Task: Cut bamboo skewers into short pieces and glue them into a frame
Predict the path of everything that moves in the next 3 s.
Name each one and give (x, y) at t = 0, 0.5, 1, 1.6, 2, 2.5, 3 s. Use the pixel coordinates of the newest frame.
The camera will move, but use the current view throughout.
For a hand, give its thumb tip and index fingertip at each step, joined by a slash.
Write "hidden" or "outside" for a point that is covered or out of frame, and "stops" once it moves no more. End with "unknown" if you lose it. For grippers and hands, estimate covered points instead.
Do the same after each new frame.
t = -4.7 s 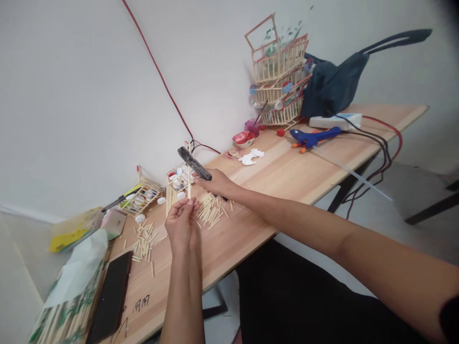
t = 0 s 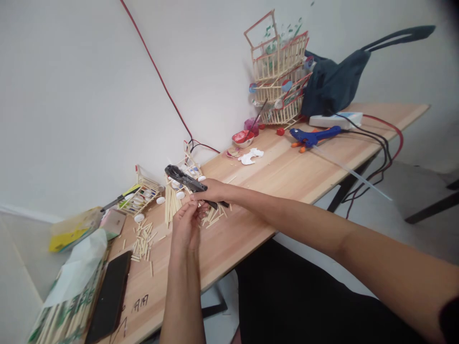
black cutting pliers: (189, 182) (187, 187) (184, 203) (184, 209) (184, 212) (185, 222) (177, 240)
long bamboo skewer: (181, 182) (159, 190) (160, 189) (169, 196) (169, 200) (171, 210) (162, 225)
short bamboo piece: (191, 196) (172, 210) (169, 218) (172, 222) (171, 225) (173, 235) (165, 255)
left hand: (199, 201)/(202, 202) (180, 217)/(181, 220) (172, 227)/(176, 233) (173, 231)/(176, 239) (175, 233)/(177, 242) (177, 242)/(178, 254) (167, 262)/(172, 273)
right hand: (191, 198)/(199, 200) (191, 202)/(196, 199) (192, 216)/(193, 214) (191, 222)/(199, 217) (190, 224)/(202, 219) (192, 229)/(204, 223) (179, 254)/(198, 238)

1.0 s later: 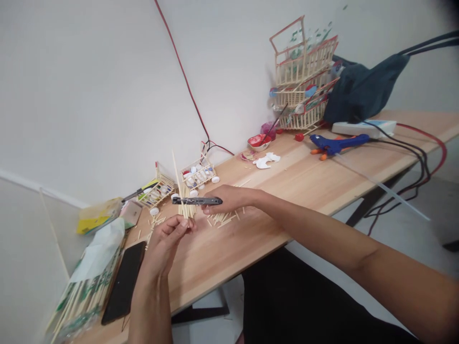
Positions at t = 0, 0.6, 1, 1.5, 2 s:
black cutting pliers: (199, 201) (199, 206) (199, 209) (198, 219) (190, 236)
long bamboo skewer: (179, 185) (186, 192) (187, 196) (186, 206) (178, 220)
short bamboo piece: (186, 213) (188, 217) (187, 220) (187, 230) (178, 248)
left hand: (188, 222)/(191, 228) (189, 226)/(191, 235) (191, 229)/(191, 237) (190, 238)/(191, 249) (181, 255)/(183, 266)
right hand: (207, 214)/(207, 212) (205, 220)/(213, 216) (204, 221)/(215, 218) (205, 227)/(216, 222) (191, 249)/(210, 236)

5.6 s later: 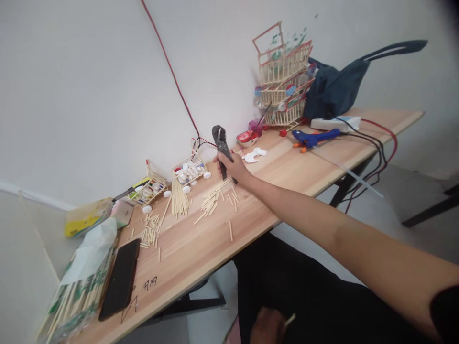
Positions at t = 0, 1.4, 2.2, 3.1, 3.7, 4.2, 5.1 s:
black cutting pliers: (223, 150) (224, 149) (224, 147) (223, 150) (209, 156) (207, 157) (204, 162)
long bamboo skewer: (166, 211) (166, 211) (166, 211) (168, 206) (173, 183) (208, 183) (205, 180)
short bamboo piece: hidden (248, 276) hidden hidden hidden hidden (209, 192)
short bamboo piece: (231, 230) (231, 230) (220, 214) (219, 217) (219, 217) (219, 217) hidden
right hand: (218, 152)/(215, 162) (219, 151)/(216, 161) (219, 149)/(216, 159) (218, 152)/(215, 163) (207, 166)/(206, 171) (203, 170)/(207, 175) (200, 177)/(206, 182)

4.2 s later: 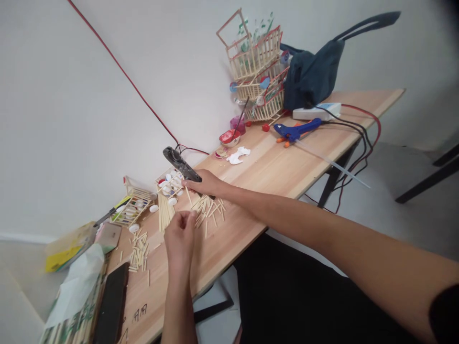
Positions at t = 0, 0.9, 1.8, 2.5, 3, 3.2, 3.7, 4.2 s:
black cutting pliers: (184, 167) (183, 173) (182, 178) (181, 182) (179, 186) (177, 187) (179, 182) (181, 181)
long bamboo skewer: (189, 196) (185, 193) (184, 196) (181, 196) (177, 196) (176, 196) (179, 195) (180, 195)
left hand: (197, 212)/(195, 217) (193, 207)/(192, 210) (194, 209)/(196, 210) (192, 211)/(193, 214) (190, 210)/(191, 213) (189, 211)/(191, 214) (192, 214)/(188, 209) (188, 212)/(182, 211)
right hand: (181, 182)/(188, 187) (180, 190)/(188, 194) (180, 196)/(188, 199) (178, 199)/(188, 201) (181, 202)/(186, 203) (181, 202)/(186, 202) (181, 200)/(187, 201) (179, 197)/(188, 202)

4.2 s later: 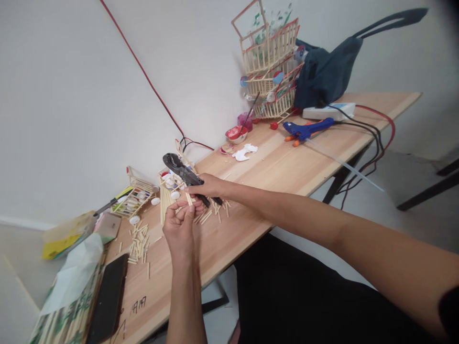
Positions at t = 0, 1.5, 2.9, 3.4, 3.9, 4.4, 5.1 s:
black cutting pliers: (186, 174) (178, 230) (175, 256) (176, 253) (175, 254) (174, 254) (169, 254)
long bamboo skewer: (186, 188) (162, 212) (176, 237) (177, 235) (176, 236) (173, 235) (166, 236)
short bamboo piece: (189, 200) (149, 244) (165, 267) (166, 266) (164, 266) (163, 268) (159, 269)
left hand: (194, 206)/(187, 204) (156, 251)/(160, 253) (161, 277)/(170, 277) (163, 273)/(170, 274) (163, 274)/(169, 275) stops
right hand: (184, 190)/(192, 195) (168, 249)/(201, 240) (170, 274)/(199, 253) (170, 270)/(199, 249) (170, 272)/(198, 248) (171, 271)/(197, 247) (167, 273)/(192, 243)

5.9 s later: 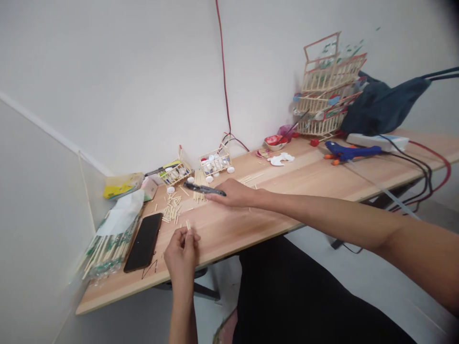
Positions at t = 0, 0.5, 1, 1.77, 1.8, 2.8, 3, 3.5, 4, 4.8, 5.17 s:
black cutting pliers: (207, 190) (249, 149) (236, 156) (236, 155) (235, 156) (235, 156) (235, 156) (231, 159) (245, 150) (227, 162) (230, 160)
long bamboo skewer: (184, 191) (184, 191) (185, 188) (186, 182) (190, 181) (225, 176) (225, 176) (224, 175) (220, 172) (222, 177) (224, 177)
short bamboo piece: (189, 226) hidden hidden hidden hidden (232, 179) (233, 178) (230, 179) (225, 177) (227, 181) (229, 179)
left hand: (193, 229)/(195, 234) (231, 198)/(232, 201) unknown
right hand: (206, 197)/(220, 202) (249, 145)/(239, 161) (237, 156)/(231, 171) (233, 157)/(228, 170) (232, 159)/(227, 171) (226, 167)/(231, 173) (227, 166)/(231, 172) (225, 169)/(230, 177) (236, 154)/(230, 162) (223, 174)/(228, 179) (224, 171)/(228, 178)

